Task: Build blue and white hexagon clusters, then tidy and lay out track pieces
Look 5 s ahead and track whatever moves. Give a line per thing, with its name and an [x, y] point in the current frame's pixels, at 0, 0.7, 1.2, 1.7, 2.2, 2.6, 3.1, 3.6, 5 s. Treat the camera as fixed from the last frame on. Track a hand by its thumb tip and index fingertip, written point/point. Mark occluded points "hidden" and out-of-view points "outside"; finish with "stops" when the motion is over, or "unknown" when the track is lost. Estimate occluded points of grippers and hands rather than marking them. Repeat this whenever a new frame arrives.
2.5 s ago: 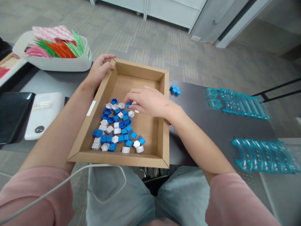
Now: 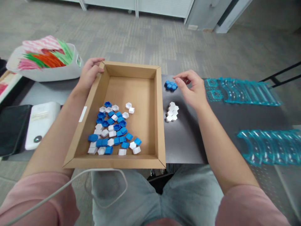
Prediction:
blue hexagon piece: [138, 141] [138, 138] [137, 136] [188, 72] [185, 83] [180, 89] stops
right hand: [172, 81]/[171, 83] [135, 155]/[134, 149] [135, 147]/[136, 140] [182, 72]/[181, 68] [180, 85]/[187, 82] [176, 94]/[182, 87] [174, 93]/[181, 87] [174, 93]/[181, 87] [129, 150]/[128, 143]

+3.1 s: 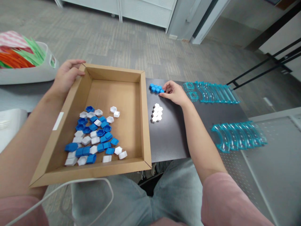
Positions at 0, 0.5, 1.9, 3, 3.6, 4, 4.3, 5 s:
blue hexagon piece: [114, 142] [114, 142] [114, 140] [170, 83] [165, 88] [165, 87] [169, 84] [164, 87]
right hand: [158, 96]/[164, 89] [158, 95]/[164, 90] [115, 154]/[114, 148] [165, 84]/[171, 83] [163, 85]/[164, 83] [163, 88]/[163, 85] [165, 86]/[166, 82] [163, 86]/[167, 86]

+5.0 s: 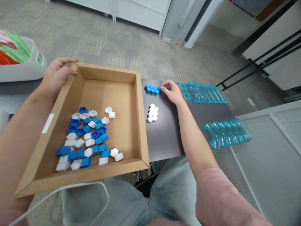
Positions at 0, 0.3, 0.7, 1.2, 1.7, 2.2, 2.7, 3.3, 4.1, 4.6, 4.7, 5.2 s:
blue hexagon piece: [105, 154] [105, 154] [105, 154] [105, 154] [105, 154] [105, 154] [100, 151] [99, 148] [157, 80] [164, 92] [163, 93] [161, 93]
right hand: [159, 87]/[161, 87] [158, 88]/[160, 85] [157, 88]/[159, 85] [158, 87]/[159, 83] [145, 86]/[144, 88] [108, 166]/[108, 160] [108, 171]/[103, 159] [107, 172]/[97, 165] [150, 87]/[153, 77] [161, 94]/[163, 92] [161, 96]/[162, 93] [159, 97]/[162, 93]

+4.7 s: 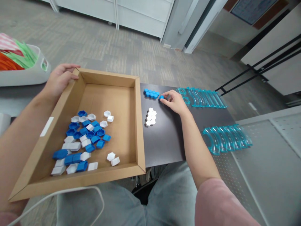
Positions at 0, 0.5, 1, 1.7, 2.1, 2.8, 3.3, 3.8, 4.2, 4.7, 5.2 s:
blue hexagon piece: [100, 144] [100, 144] [100, 144] [100, 144] [100, 144] [93, 147] [123, 105] [162, 93] stops
right hand: [160, 100]/[161, 97] [158, 101]/[161, 97] [156, 100]/[161, 97] [156, 100]/[161, 97] [160, 93]/[164, 91] [98, 146]/[92, 152] [124, 109]/[125, 107] [160, 92]/[162, 90] [160, 92]/[160, 92] stops

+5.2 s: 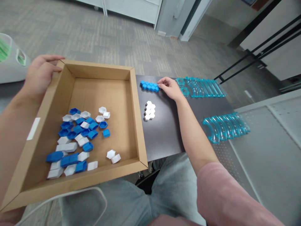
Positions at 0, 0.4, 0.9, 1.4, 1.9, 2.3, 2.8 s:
left hand: [66, 75]/[66, 62] [66, 75]/[66, 62] [66, 74]/[65, 62] [66, 72]/[65, 63] [66, 71]/[65, 61] [65, 71]/[63, 58] [67, 66]/[63, 56]
right hand: [156, 85]/[157, 84] [156, 84]/[158, 82] [157, 84]/[158, 80] [156, 87]/[158, 80] [158, 80]/[160, 78] [127, 103]/[129, 103] [114, 159]/[110, 160]

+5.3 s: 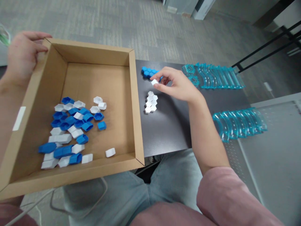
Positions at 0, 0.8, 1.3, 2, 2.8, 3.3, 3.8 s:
white hexagon piece: [155, 82] [143, 100] stops
white hexagon piece: [111, 153] [111, 153] [111, 153] [111, 153] [111, 153] [111, 146] [111, 140]
left hand: [54, 51]/[52, 38] [51, 55]/[47, 36] stops
right hand: [153, 86]/[151, 83] [143, 97]/[142, 94] [142, 98]/[142, 98] [142, 98]/[141, 98] [148, 73]/[149, 80] unknown

